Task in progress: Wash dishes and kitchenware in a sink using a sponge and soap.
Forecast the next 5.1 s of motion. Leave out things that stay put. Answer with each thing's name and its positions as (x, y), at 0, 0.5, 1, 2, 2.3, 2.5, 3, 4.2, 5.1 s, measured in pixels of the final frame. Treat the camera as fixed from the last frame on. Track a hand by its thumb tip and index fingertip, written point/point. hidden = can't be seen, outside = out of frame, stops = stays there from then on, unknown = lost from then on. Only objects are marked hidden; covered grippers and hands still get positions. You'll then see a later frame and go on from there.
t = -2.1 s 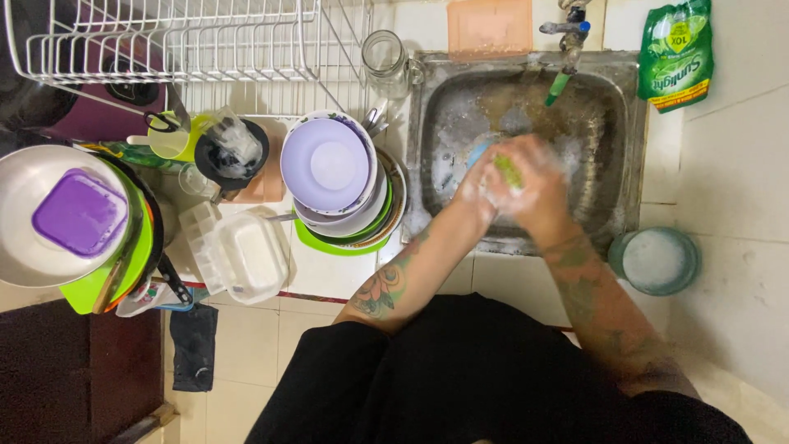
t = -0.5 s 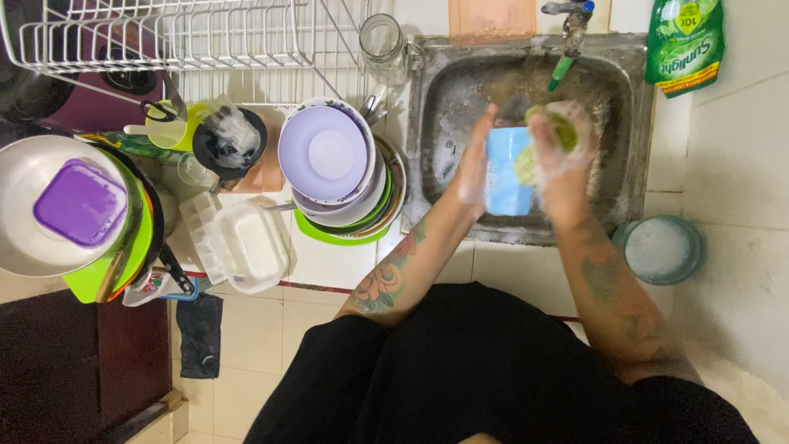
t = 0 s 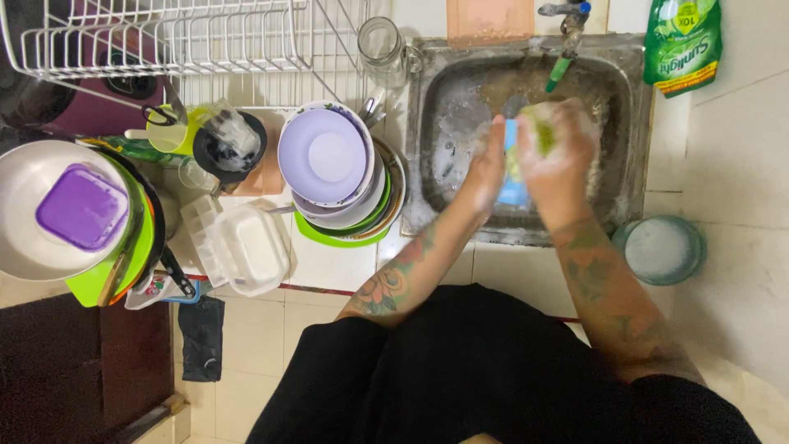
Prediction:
light blue plastic cup: (513, 166) (510, 164) (511, 159) (508, 160) (511, 166) (506, 173) (517, 164) (522, 168) (517, 149)
green sponge: (535, 137) (540, 147) (548, 140) (553, 142) (554, 149) (532, 146) (558, 149) (591, 130) (582, 167)
left hand: (493, 117)/(524, 130) (486, 114)/(523, 133) (486, 119)/(528, 132) (483, 119)/(529, 134) (487, 123)/(525, 135) (491, 132)/(514, 142) (495, 125)/(516, 127) (503, 148)/(503, 137) (522, 146)/(531, 148)
right hand: (526, 118)/(536, 112) (521, 135)/(550, 115) (529, 131)/(542, 120) (534, 135)/(545, 125) (528, 137)/(553, 117) (517, 138)/(542, 116) (532, 139)/(567, 111) (578, 117)/(604, 111) (521, 170)/(513, 154)

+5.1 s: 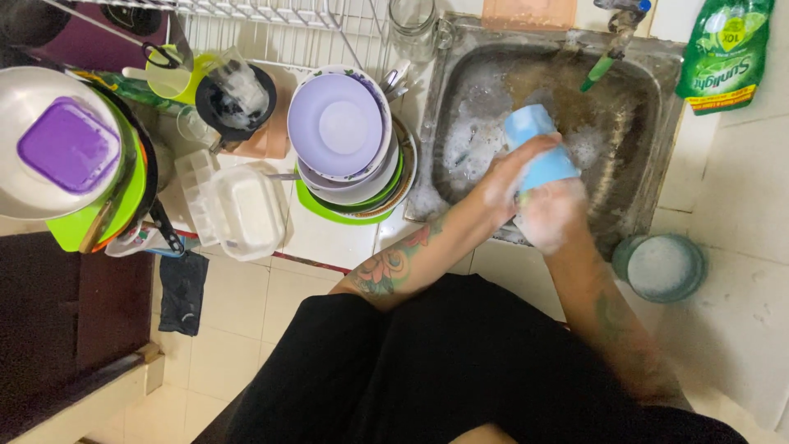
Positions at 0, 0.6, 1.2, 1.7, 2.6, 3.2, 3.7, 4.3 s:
light blue plastic cup: (539, 148) (421, 86) (236, 202) (195, 150) (172, 129) stops
green sponge: (602, 174) (591, 191) (675, 209) (664, 211) (623, 181) (603, 199) (589, 159) (517, 175)
pink rectangular plastic container: (529, 12) (529, 12) (529, 12) (529, 12) (529, 12) outside (542, 84) (573, 162)
left hand: (550, 145)/(555, 149) (376, 88)/(405, 71) (227, 197)/(196, 205) (203, 169)/(163, 150) (435, 66)/(424, 43) outside/(494, 8) (508, 128)/(507, 99) (523, 210)/(520, 165)
right hand: (543, 170)/(537, 152) (623, 210)/(611, 208) (686, 211)/(681, 200) (683, 204)/(704, 188) (634, 206)/(664, 210) (595, 199)/(612, 185) (611, 136)/(599, 136) (520, 168)/(525, 140)

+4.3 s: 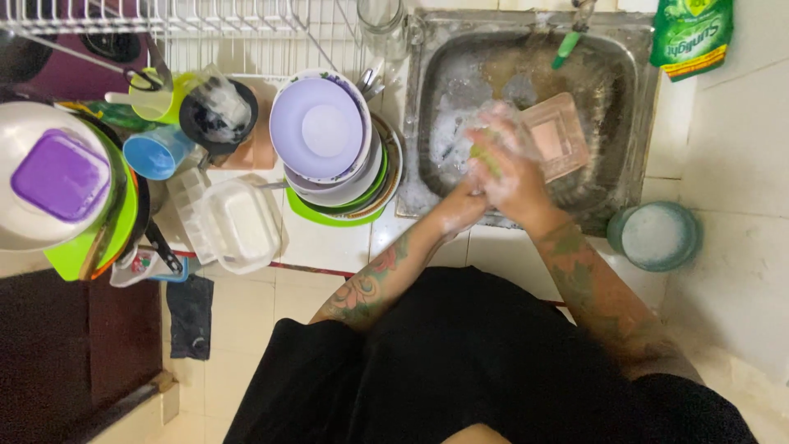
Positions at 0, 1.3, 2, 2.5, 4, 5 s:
green sponge: (487, 158) hidden (506, 122) (537, 97) (544, 115) (512, 130)
pink rectangular plastic container: (542, 139) (532, 149) (500, 148) (507, 137) (515, 153) (538, 140)
left hand: (501, 193)/(494, 149) (504, 179)/(508, 133) (488, 157)/(496, 126) (463, 122)/(509, 116) (488, 177)/(486, 137) (500, 171)/(505, 134)
right hand: (489, 150)/(491, 122) (483, 128)/(476, 106) (510, 124)/(517, 95) (530, 106)/(548, 60) (530, 126)/(528, 103) (496, 128)/(507, 104)

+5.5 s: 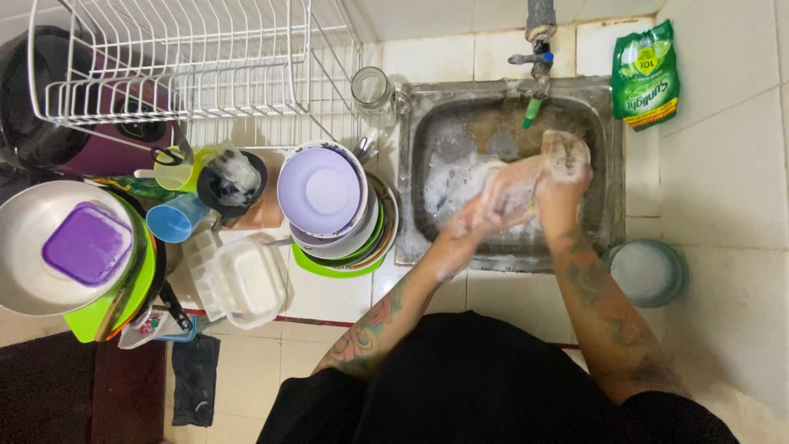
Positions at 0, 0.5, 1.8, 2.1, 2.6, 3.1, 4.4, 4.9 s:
green sponge: (561, 158) (546, 137) (523, 158) (506, 155) (520, 153) (561, 143) (507, 153) (561, 139)
pink rectangular plastic container: (518, 189) (509, 203) (488, 182) (496, 179) (488, 183) (483, 171) (484, 180) (497, 171)
left hand: (490, 214)/(499, 196) (496, 206)/(505, 187) (459, 177)/(483, 175) (443, 180)/(463, 170) (443, 186)/(460, 177) (421, 179)/(447, 169) (442, 169)/(465, 163) (442, 161)/(470, 151)
right hand: (541, 146)/(546, 135) (526, 142)/(521, 126) (557, 112)/(526, 124) (471, 182)/(468, 149) (505, 169)/(513, 135) (538, 138)/(564, 117) (482, 179)/(486, 144) (534, 136)/(554, 118)

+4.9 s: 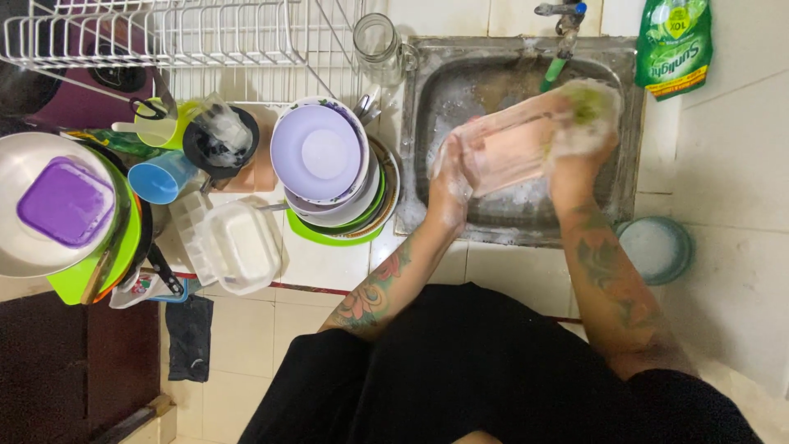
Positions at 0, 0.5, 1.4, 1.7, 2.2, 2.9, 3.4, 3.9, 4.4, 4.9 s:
green sponge: (586, 109) (597, 119) (544, 120) (501, 150) (567, 111) (564, 151) (537, 123) (609, 83) (571, 149) (547, 156)
pink rectangular plastic container: (512, 144) (512, 144) (512, 163) (518, 156) (515, 152) (519, 177) (510, 159) (525, 120) (517, 157) (488, 162)
left hand: (451, 131)/(484, 120) (471, 150)/(481, 148) (478, 172)/(474, 152) (477, 175)/(470, 148) (472, 165)/(465, 145) (471, 160)/(484, 159) (479, 174)/(474, 144) (467, 128)/(477, 124) (473, 156)/(482, 148) (428, 184)/(423, 159)
right hand: (555, 104)/(580, 84) (589, 84)/(594, 62) (539, 149)/(544, 113) (510, 165)/(519, 124) (541, 120)/(577, 88) (567, 129)/(553, 111) (524, 153)/(542, 102) (601, 78)/(637, 54) (569, 117)/(573, 105) (532, 160)/(540, 148)

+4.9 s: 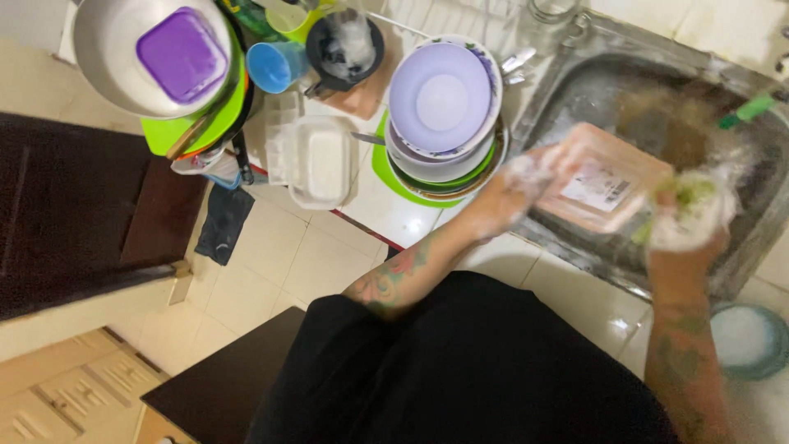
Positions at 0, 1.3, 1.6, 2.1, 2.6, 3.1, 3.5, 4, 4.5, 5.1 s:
green sponge: (684, 201) (561, 168) (530, 129) (531, 168) (610, 226) (640, 237) (660, 244) (666, 243) outside (747, 317)
pink rectangular plastic container: (602, 180) (186, 32) stops
stack of bowls and plates with lavender bowl on top: (443, 111) (443, 111) (443, 111) (464, 124) (583, 152) (628, 170) (677, 162) (695, 159) stops
lime green square plate: (427, 158) (427, 158) (427, 158) (450, 164) (543, 174) (606, 186) (623, 170) (610, 163) (582, 117) (589, 145)
left hand: (552, 177)/(552, 149) (359, 131)/(351, 127) (371, 147)/(372, 145) (391, 137)/(402, 140) (478, 154)/(474, 151) (555, 173)/(551, 170) (569, 149)/(575, 143) (582, 153)/(577, 145) (543, 119)/(545, 104) (527, 131)/(530, 132)
right hand: (665, 198)/(680, 190) (558, 151)/(556, 150) (519, 125)/(531, 108) (522, 155)/(522, 140) (618, 193)/(614, 181) (686, 190)/(677, 187) (687, 215)/(679, 209) (688, 219)/(691, 213) (726, 290)/(747, 283) (717, 305)/(738, 312)

